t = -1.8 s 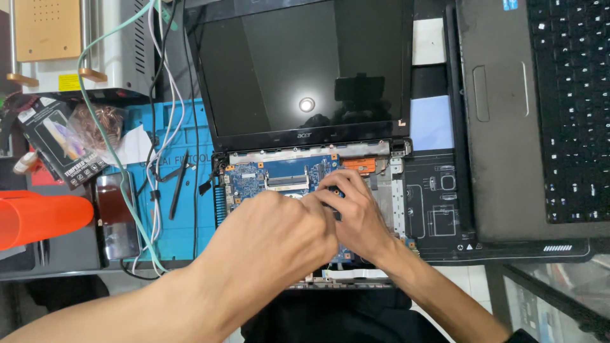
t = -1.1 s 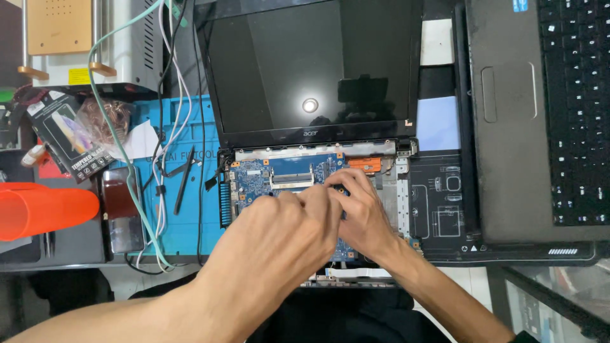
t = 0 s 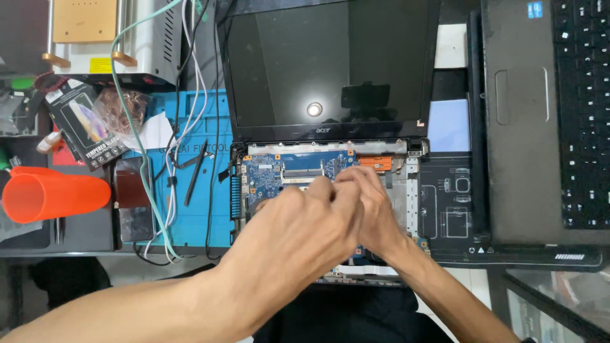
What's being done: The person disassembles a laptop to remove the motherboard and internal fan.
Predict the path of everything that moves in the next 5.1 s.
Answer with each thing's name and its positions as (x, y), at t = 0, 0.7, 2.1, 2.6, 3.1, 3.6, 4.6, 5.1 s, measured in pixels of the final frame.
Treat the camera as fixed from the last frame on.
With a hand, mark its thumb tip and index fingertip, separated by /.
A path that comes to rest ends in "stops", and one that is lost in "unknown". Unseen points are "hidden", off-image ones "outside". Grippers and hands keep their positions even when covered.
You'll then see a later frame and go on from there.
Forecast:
black-handled screwdriver: hidden hidden (266, 208) (235, 225) (220, 220) (251, 216) hidden hidden
left hand: (312, 226)/(309, 209) (301, 225)/(297, 215) (228, 239)/(243, 213) (223, 236)/(209, 237) (212, 240)/(196, 234) (226, 252)/(235, 226) (252, 243)/(252, 223) (243, 240)/(247, 227)
right hand: (341, 204)/(336, 187) (338, 206)/(336, 188) (322, 209)/(321, 196) (319, 205)/(319, 197) (319, 206)/(320, 195) (329, 214)/(326, 188) (323, 216)/(326, 188) (323, 214)/(327, 187)

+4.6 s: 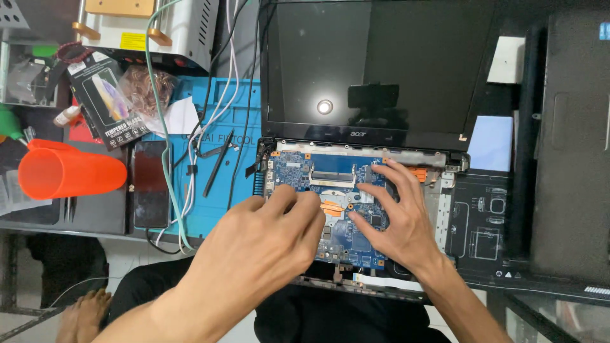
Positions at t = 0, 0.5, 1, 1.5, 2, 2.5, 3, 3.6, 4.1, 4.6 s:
left hand: (293, 240)/(296, 219) (283, 236)/(289, 222) (292, 232)/(292, 221) (285, 230)/(297, 209) (276, 226)/(284, 217) (281, 233)/(291, 219) (292, 228)/(300, 215) (291, 225)/(297, 213) (287, 229)/(291, 221) (277, 234)/(295, 210)

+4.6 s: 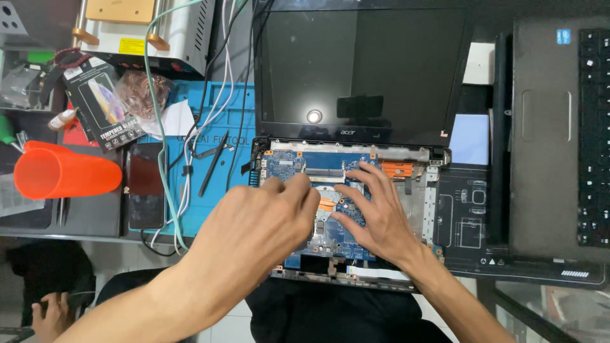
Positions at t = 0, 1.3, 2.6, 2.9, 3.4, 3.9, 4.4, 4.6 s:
black-handled screwdriver: hidden (195, 207) (215, 194) stops
black cooling fan with copper heatsink: (325, 207) (325, 207) (298, 226) (303, 225) (325, 207) (382, 202) (603, 151) outside
left hand: (265, 223)/(281, 200) (191, 226)/(185, 223) (260, 225)/(261, 208) (268, 219)/(267, 209) (285, 197)/(287, 177) (350, 186)/(357, 158) outside outside
right hand: (333, 219)/(338, 189) (333, 223)/(334, 193) (342, 226)/(348, 208) (348, 221)/(357, 193) (406, 188)/(413, 156) (510, 205)/(508, 173) outside outside

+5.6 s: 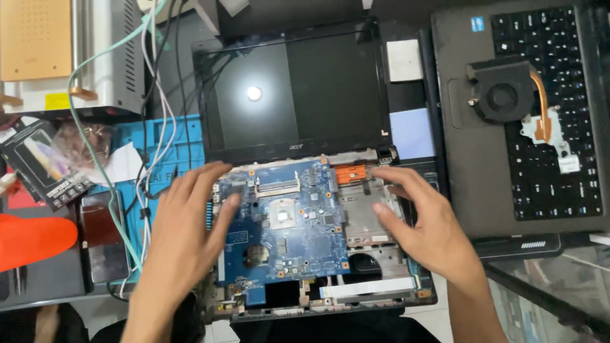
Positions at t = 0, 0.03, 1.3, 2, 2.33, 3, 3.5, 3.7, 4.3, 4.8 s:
blue motherboard: (283, 224) (283, 224) (276, 230) (282, 218) (286, 211) (283, 212) (289, 225) (281, 245) (296, 218) (333, 199)
left hand: (245, 201)/(236, 173) (238, 211)/(226, 180) (232, 236)/(211, 211) (206, 236)/(195, 209) (207, 237)/(185, 201) (204, 239)/(188, 222) (184, 247)/(162, 236) (182, 259)/(156, 239) (197, 237)/(195, 222) (227, 204)/(229, 195)
right hand: (377, 205)/(377, 170) (367, 209)/(367, 172) (331, 232)/(338, 190) (357, 234)/(353, 196) (367, 229)/(364, 190) (374, 230)/(376, 194) (392, 230)/(388, 207) (373, 236)/(366, 219) (388, 211)/(378, 215) (423, 210)/(418, 213)

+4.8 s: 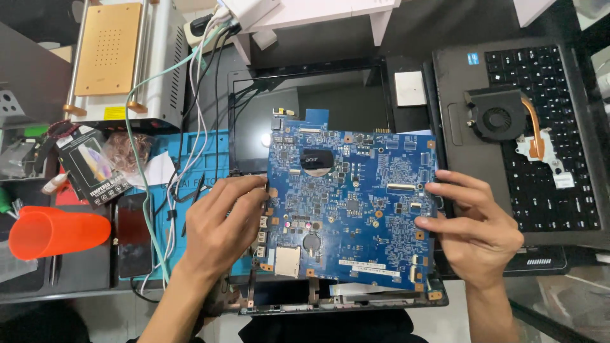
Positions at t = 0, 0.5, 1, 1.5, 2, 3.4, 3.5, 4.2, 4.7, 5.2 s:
black-handled screwdriver: (192, 217) (192, 217) (192, 217) (192, 217) (192, 217) (192, 217) (192, 217) (192, 217) (175, 242) (288, 189)
blue motherboard: (349, 203) (381, 190) (519, 128) (536, 142) (518, 145) stops
left hand: (258, 201)/(261, 190) (301, 160)/(311, 143) (489, 52)/(501, 35) (521, 67)/(527, 63) (489, 50)/(494, 50) (257, 256)/(251, 235) (257, 255)/(252, 236) (205, 250)/(200, 238) (180, 264)/(170, 261) (270, 220)/(270, 202)
right hand: (429, 217)/(425, 217) (461, 213)/(470, 201) (539, 213)/(559, 188) (567, 238)/(567, 208) (573, 253)/(598, 219) (351, 208)/(358, 176) (363, 184)/(376, 151) (366, 170)/(389, 140) (375, 169)/(391, 139) (364, 184)/(396, 138)

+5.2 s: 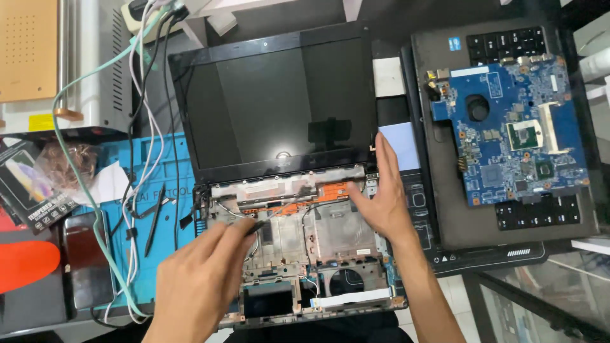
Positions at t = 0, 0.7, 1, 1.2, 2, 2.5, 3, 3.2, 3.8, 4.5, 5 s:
black-handled screwdriver: (261, 223) hidden hidden hidden hidden hidden hidden hidden (371, 156) stops
left hand: (249, 242)/(247, 223) (337, 179)/(341, 171) (342, 176)/(342, 169) (339, 176)/(339, 169) (351, 176)/(348, 170) (351, 176)/(349, 171) (352, 169)/(352, 161) (365, 147)/(361, 146) (372, 132)/(382, 124) (376, 130)/(387, 119) (378, 121)/(380, 116)
right hand: (351, 184)/(381, 133) (346, 185)/(397, 127) (346, 185)/(396, 127) (345, 185)/(394, 128) (348, 186)/(391, 130) (347, 184)/(389, 131) (344, 189)/(387, 131) (346, 189)/(378, 137) (347, 189)/(381, 136) (347, 186)/(376, 139) (347, 188)/(381, 137)

